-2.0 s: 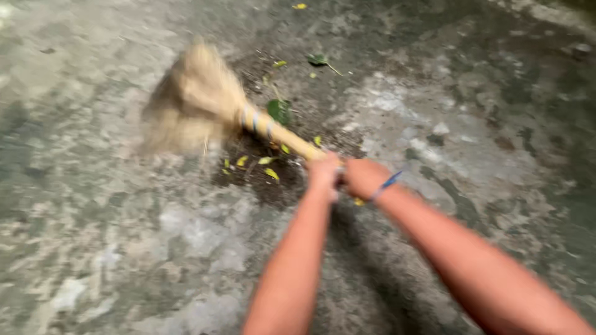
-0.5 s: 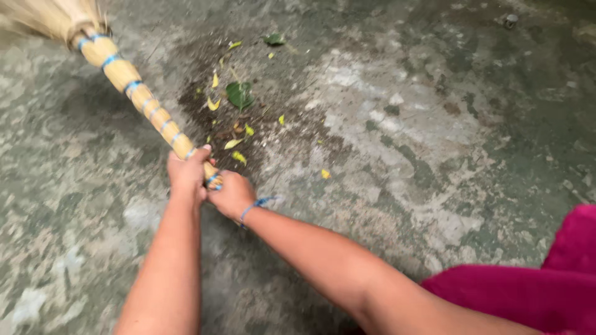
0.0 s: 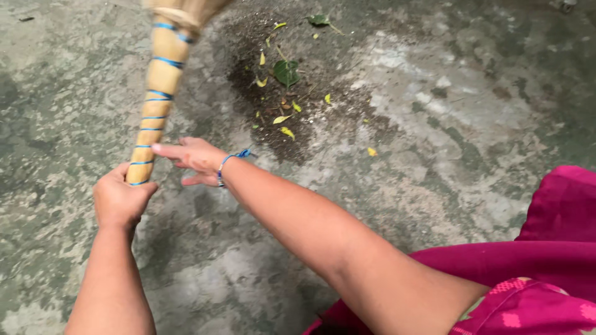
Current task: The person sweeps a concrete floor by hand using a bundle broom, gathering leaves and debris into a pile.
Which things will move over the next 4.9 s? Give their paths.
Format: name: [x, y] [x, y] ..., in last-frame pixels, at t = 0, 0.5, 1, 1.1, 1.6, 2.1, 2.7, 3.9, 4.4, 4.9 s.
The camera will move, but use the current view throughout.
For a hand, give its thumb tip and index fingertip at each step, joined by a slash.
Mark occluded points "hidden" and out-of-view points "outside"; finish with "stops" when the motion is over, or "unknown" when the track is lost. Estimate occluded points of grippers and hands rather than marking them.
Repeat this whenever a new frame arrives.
straw bundle broom with blue bindings: [168, 61] [262, 168] [200, 121] [200, 103] [214, 183] [172, 109] [253, 110] [370, 37] [381, 67] [510, 13]
pile of dirt and small yellow leaves: [279, 93] [279, 93] [201, 68] [191, 64] [206, 57] stops
left hand: [154, 185]/[142, 171] [149, 199]/[152, 183] [140, 202]/[120, 196] [134, 191]/[117, 179] [113, 264]/[104, 254] [95, 202]/[87, 191] [201, 185]/[194, 175] [318, 142]/[320, 114] [342, 141]/[334, 132] [409, 93]/[398, 59]
right hand: [155, 149]/[180, 145] [174, 174]/[176, 174] [146, 152]/[150, 159] [142, 140]/[147, 147] [130, 225]/[134, 230] [112, 156]/[118, 156] [216, 138]/[217, 139] [318, 89]/[338, 80] [331, 103]/[337, 102] [418, 53]/[454, 55]

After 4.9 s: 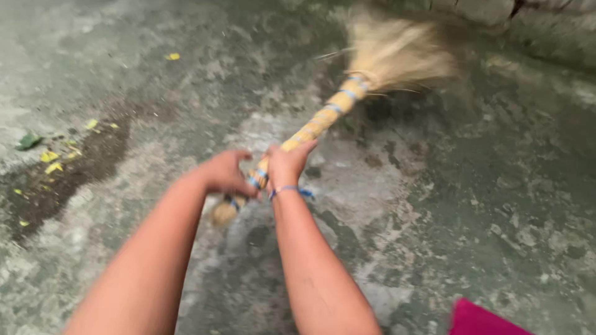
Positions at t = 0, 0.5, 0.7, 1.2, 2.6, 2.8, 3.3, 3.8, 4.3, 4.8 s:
straw bundle broom with blue bindings: [341, 102] [269, 91] [296, 67] [345, 95] [200, 34] [235, 12] [270, 66] [394, 26] [403, 24] outside
left hand: [256, 197]/[250, 155] [291, 108]/[289, 119] [300, 88]/[305, 104] [318, 121]/[314, 136] [208, 82]/[214, 89] [217, 89]/[227, 87] [247, 106]/[251, 110] [322, 87]/[329, 77] [384, 55]/[384, 62] [354, 67]/[363, 57]
right hand: [269, 147]/[312, 138] [266, 115]/[260, 119] [280, 101]/[285, 99] [304, 119]/[306, 122] [223, 98]/[222, 102] [219, 97]/[225, 95] [241, 105]/[236, 106] [314, 91]/[326, 88] [368, 66]/[365, 64] [345, 77]/[352, 68]

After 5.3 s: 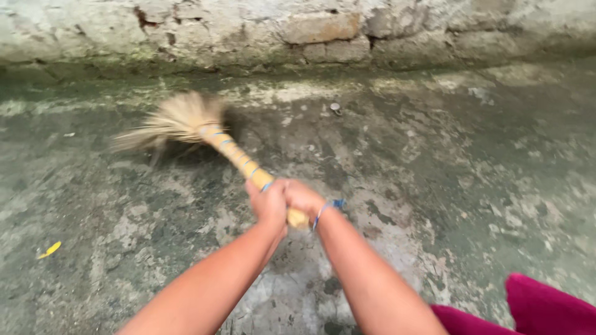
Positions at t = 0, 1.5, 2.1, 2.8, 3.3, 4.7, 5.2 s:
straw bundle broom with blue bindings: [222, 142] [245, 169] [98, 131] [121, 130] [157, 178] [21, 202] [28, 234]
left hand: [282, 183]/[261, 177] [194, 238]/[203, 216] [126, 197]/[122, 184] [174, 161]/[161, 160] [121, 252]/[132, 244] [29, 281]/[41, 284] [69, 286]/[69, 298]
right hand: [276, 202]/[269, 197] [181, 247]/[198, 223] [119, 210]/[130, 188] [170, 170]/[169, 160] [86, 268]/[107, 250] [1, 320]/[12, 305] outside/[20, 327]

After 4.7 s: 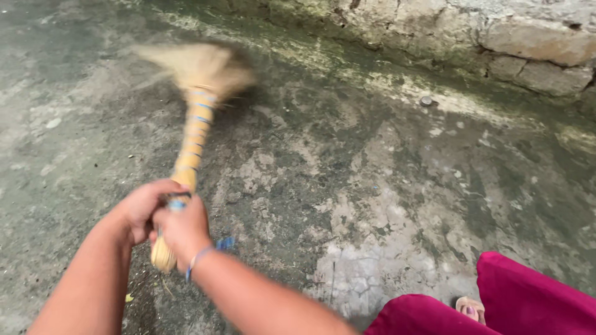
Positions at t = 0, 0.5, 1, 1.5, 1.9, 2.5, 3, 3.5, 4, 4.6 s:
straw bundle broom with blue bindings: [198, 117] [188, 147] [293, 162] [165, 156] [221, 161] [230, 104] [290, 89] [289, 113] [243, 71] [267, 65]
left hand: [182, 191]/[186, 197] [199, 207]/[193, 216] [206, 245]/[206, 245] [164, 215]/[158, 230] [173, 239]/[173, 245] [227, 169]/[228, 169] [290, 126]/[288, 132] [268, 170]/[266, 163] [284, 131]/[272, 126] [307, 106]/[292, 122]
right hand: [154, 214]/[162, 205] [156, 233]/[158, 224] [149, 251]/[176, 237] [124, 242]/[127, 238] [120, 257]/[134, 246] [217, 179]/[209, 174] [271, 130]/[265, 135] [240, 177]/[244, 172] [269, 153]/[267, 146] [295, 126]/[287, 131]

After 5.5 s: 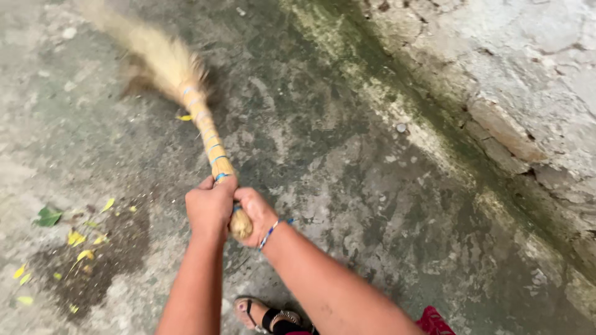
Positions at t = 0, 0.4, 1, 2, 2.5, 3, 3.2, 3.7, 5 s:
straw bundle broom with blue bindings: [198, 110] [243, 193] [171, 120] [148, 132] [173, 253] [244, 189] [201, 101] [196, 212] [224, 250]
small narrow yellow leaf: [184, 117] [184, 117] [184, 117] [184, 117] [184, 117] [184, 117] [184, 117] outside outside
left hand: [230, 180]/[229, 179] [199, 232]/[207, 233] [161, 223]/[166, 211] [267, 144]/[270, 144] [278, 205]/[276, 202] [276, 145]/[281, 145] [262, 86]/[265, 94] [269, 153]/[276, 162] [255, 217]/[258, 220]
right hand: [227, 194]/[218, 198] [185, 238]/[178, 236] [142, 236]/[140, 228] [277, 156]/[270, 156] [301, 219]/[301, 217] [285, 139]/[292, 140] [270, 92]/[275, 91] [292, 160]/[297, 159] [262, 224]/[265, 234]

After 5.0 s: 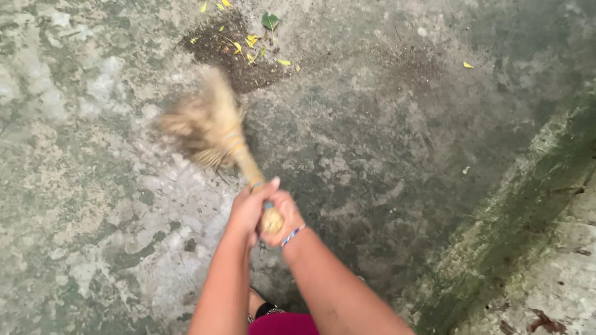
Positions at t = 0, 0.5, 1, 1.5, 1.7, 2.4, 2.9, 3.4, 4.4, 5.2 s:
straw bundle broom with blue bindings: [241, 155] [240, 74] [201, 114] [169, 73] [184, 97] outside [209, 36] outside outside outside
smaller green leaf with stem: [270, 20] [270, 20] [270, 20] [270, 20] [270, 20] outside outside outside outside hidden
pile of dirt and small yellow leaves: [237, 54] [237, 54] [237, 54] [237, 54] [237, 54] [384, 6] outside stops
left hand: [273, 184]/[269, 187] [211, 166]/[208, 151] [206, 157]/[210, 161] [177, 158]/[179, 151] [211, 143]/[212, 149] [339, 79]/[326, 59] [232, 82]/[230, 86] [228, 40]/[227, 31] [296, 54]/[275, 47] [380, 55]/[368, 43]
right hand: [264, 191]/[254, 194] [203, 166]/[195, 170] [199, 165]/[195, 164] [172, 182]/[169, 182] [201, 155]/[193, 160] [321, 92]/[312, 86] [222, 93]/[219, 100] [215, 58]/[205, 61] [274, 72]/[264, 77] [359, 69]/[349, 70]

